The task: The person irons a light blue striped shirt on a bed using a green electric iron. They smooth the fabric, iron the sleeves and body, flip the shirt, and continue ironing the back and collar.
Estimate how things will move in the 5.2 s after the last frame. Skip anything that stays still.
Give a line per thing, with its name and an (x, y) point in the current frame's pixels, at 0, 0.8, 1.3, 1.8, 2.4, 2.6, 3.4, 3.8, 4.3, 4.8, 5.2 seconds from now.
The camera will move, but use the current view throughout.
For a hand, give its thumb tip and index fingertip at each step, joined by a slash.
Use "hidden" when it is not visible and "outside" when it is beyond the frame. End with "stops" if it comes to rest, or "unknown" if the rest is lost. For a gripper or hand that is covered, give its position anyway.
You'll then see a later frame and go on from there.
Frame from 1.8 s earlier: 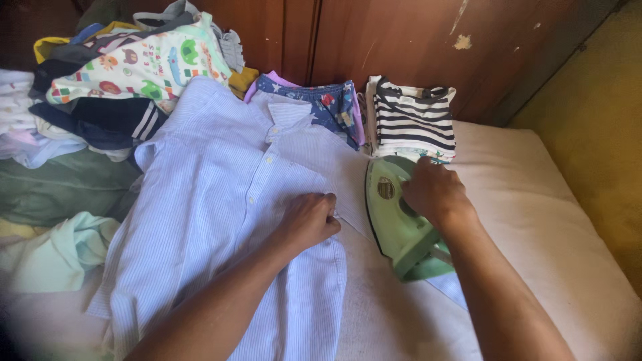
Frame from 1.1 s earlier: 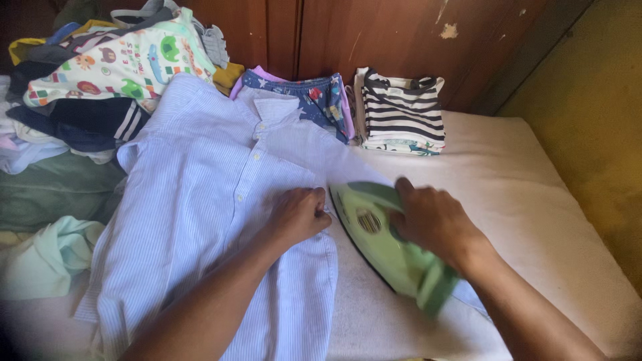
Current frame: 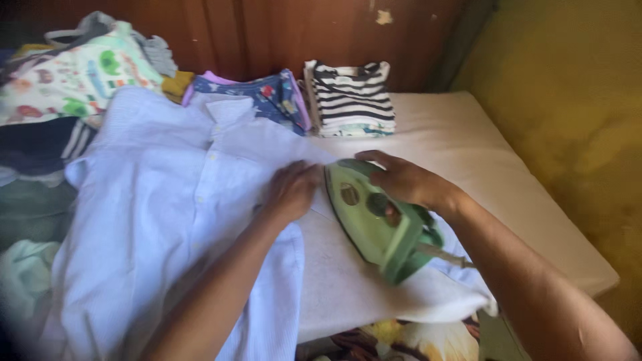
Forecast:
green electric iron: (376, 218) (435, 223) (418, 231) (417, 255) (326, 175) (326, 187) (309, 199) (343, 230) (478, 232) (498, 197) (498, 197)
light blue striped shirt: (191, 211) (192, 208) (194, 209) (190, 205) (186, 210) (188, 211) (186, 211) (186, 211) (183, 210) (194, 211) (219, 222)
left hand: (314, 181)/(316, 169) (316, 193)/(314, 172) (316, 193)/(313, 172) (314, 193)/(306, 170) (292, 185)/(285, 158) (284, 180)/(282, 159) (277, 181)/(275, 160) (280, 180)/(274, 160) (281, 182)/(275, 161) (290, 149)/(303, 138) (270, 151)/(270, 137)
right hand: (372, 178)/(359, 161) (460, 172)/(459, 158) (429, 181)/(426, 167) (427, 220)/(407, 203) (323, 145)/(321, 132) (321, 158)/(319, 146) (317, 167)/(321, 156) (347, 203)/(346, 178) (476, 212)/(471, 181) (417, 207)/(412, 177) (410, 216)/(414, 206)

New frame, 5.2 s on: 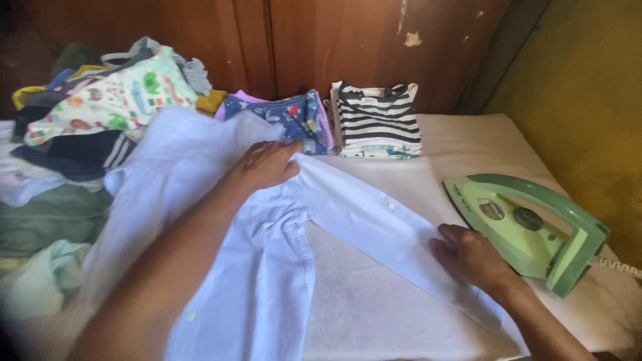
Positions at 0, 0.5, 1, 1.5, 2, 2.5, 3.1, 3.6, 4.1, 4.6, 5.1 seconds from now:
green electric iron: (527, 231) (527, 231) (527, 231) (527, 231) (516, 237) (441, 272) (361, 245) (357, 226) (332, 233) (300, 241) (322, 221)
light blue striped shirt: (241, 236) (224, 260) (263, 104) (270, 205) (266, 211) (262, 213) (253, 213) (249, 214) (245, 211) (238, 213) (238, 211)
left hand: (294, 169)/(295, 155) (243, 220)/(242, 192) unknown
right hand: (433, 244)/(438, 234) (425, 282)/(432, 255) (495, 187)/(493, 174) (490, 291)/(475, 273) (514, 215)/(524, 188) (443, 248)/(441, 215) (370, 227)/(365, 207) (377, 208)/(370, 186) (352, 214)/(339, 193) (329, 221)/(306, 200) (350, 204)/(335, 185)

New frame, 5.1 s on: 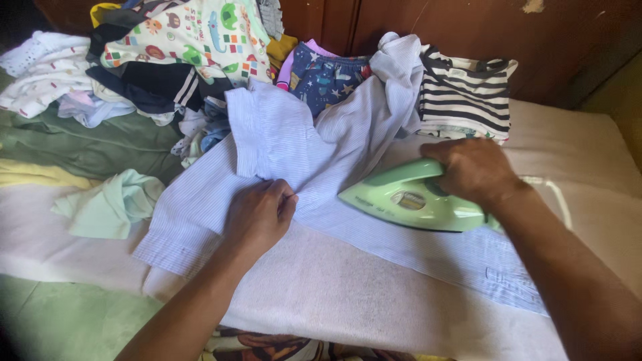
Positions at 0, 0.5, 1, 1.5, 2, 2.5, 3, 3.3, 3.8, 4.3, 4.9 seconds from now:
green electric iron: (419, 199) (414, 199) (372, 216) (432, 195) (388, 209) (378, 223) (441, 196) (375, 218) (400, 210) (413, 260) (442, 241)
left hand: (295, 198)/(288, 200) (293, 200)/(286, 202) (294, 201)/(286, 201) (293, 200)/(286, 203) (291, 197)/(285, 199) (289, 199)/(284, 201) (289, 199)/(284, 201) (290, 199)/(285, 201) (290, 199)/(286, 201) (289, 198)/(284, 200) (390, 188)/(398, 173)
right hand: (429, 183)/(416, 159) (419, 186)/(403, 160) (389, 200)/(370, 174) (442, 185)/(436, 165) (404, 192)/(385, 167) (391, 207)/(372, 176) (450, 186)/(447, 157) (393, 198)/(374, 173) (410, 198)/(401, 168) (427, 233)/(423, 199) (434, 203)/(465, 195)

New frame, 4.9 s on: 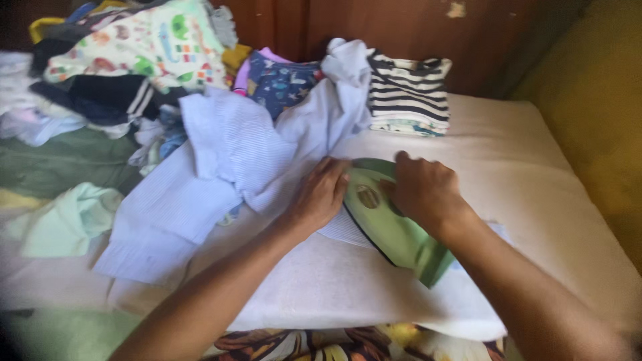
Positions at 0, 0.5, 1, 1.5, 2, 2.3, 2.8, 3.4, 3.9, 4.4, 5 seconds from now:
green electric iron: (393, 219) (508, 284) (492, 255) (503, 238) (521, 277) (486, 256) (484, 263) (597, 240) outside outside outside
light blue striped shirt: (266, 168) (255, 167) (261, 166) (259, 166) (263, 167) (266, 167) (266, 168) (281, 168) (292, 168) (284, 163) (289, 158)
left hand: (341, 176)/(347, 161) (353, 203)/(351, 175) (352, 202)/(350, 175) (352, 203)/(349, 177) (352, 205)/(350, 178) (349, 202)/(350, 180) (365, 211)/(368, 187) (390, 258)/(391, 210) (370, 250)/(377, 219) (275, 212)/(287, 195) (270, 188)/(276, 178)
right hand: (382, 184)/(407, 174) (489, 246)/(523, 247) (472, 213)/(502, 206) (485, 202)/(516, 200) (487, 263)/(493, 244) (455, 244)/(451, 220) (456, 238)/(472, 221) (563, 210)/(582, 207) (627, 205)/outside (594, 243)/(632, 246) (379, 268)/(370, 256)

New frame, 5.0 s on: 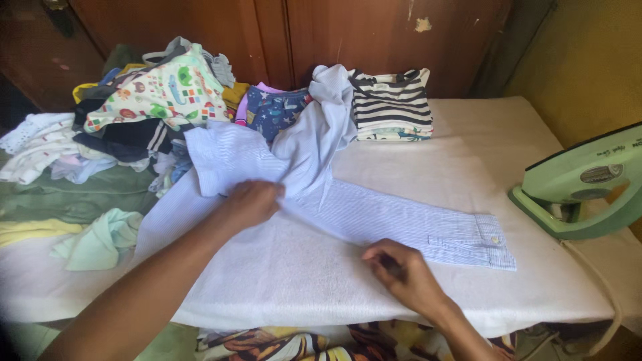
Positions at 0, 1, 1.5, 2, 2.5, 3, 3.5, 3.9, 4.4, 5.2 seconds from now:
green electric iron: (587, 186) (587, 186) (587, 186) (587, 186) (587, 186) (587, 186) (587, 186) (587, 186) (613, 159) (471, 215)
light blue striped shirt: (286, 175) (385, 73) (457, 125) (482, 51) (376, 195) (388, 193) (387, 196) (394, 201) (400, 205) (379, 207)
left hand: (274, 205)/(279, 195) outside outside unknown
right hand: (373, 269)/(364, 258) (451, 134)/(453, 116) outside (578, 158)/(587, 107) (306, 285)/(296, 261) (471, 242)/(463, 218) (492, 244)/(486, 225) (566, 266)/(563, 259) (592, 199)/(604, 191) (476, 211)/(474, 198)

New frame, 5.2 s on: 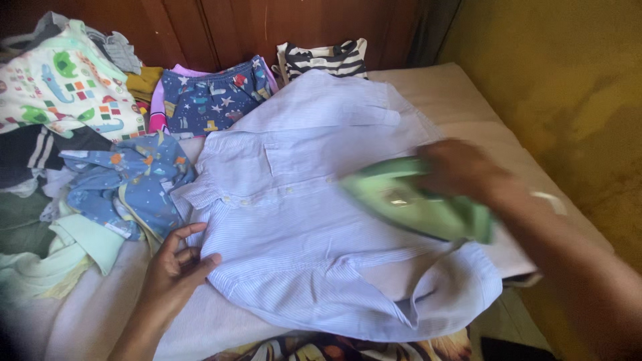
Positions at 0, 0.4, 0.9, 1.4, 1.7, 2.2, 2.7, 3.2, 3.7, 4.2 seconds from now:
green electric iron: (416, 201) (401, 202) (342, 218) (273, 231) (281, 239) (226, 251) (241, 245) (340, 227) (269, 242) (428, 218)
light blue striped shirt: (326, 196) (316, 196) (314, 181) (306, 185) (304, 179) (301, 171) (302, 167) (301, 190) (317, 178) (301, 195)
left hand: (216, 260)/(202, 228) (194, 252)/(153, 221) (195, 252)/(153, 212) (222, 276)/(154, 228) (216, 286)/(154, 234) (193, 289)/(140, 240) (175, 249)/(170, 247) (175, 253)/(167, 254) (195, 251)/(186, 241) (338, 315)/(351, 288)
right hand: (421, 186)/(418, 172) (411, 189)/(403, 171) (353, 204)/(346, 187) (296, 210)/(284, 195) (305, 223)/(295, 206) (255, 230)/(239, 213) (270, 226)/(259, 213) (362, 211)/(357, 190) (298, 223)/(281, 206) (441, 206)/(440, 193)

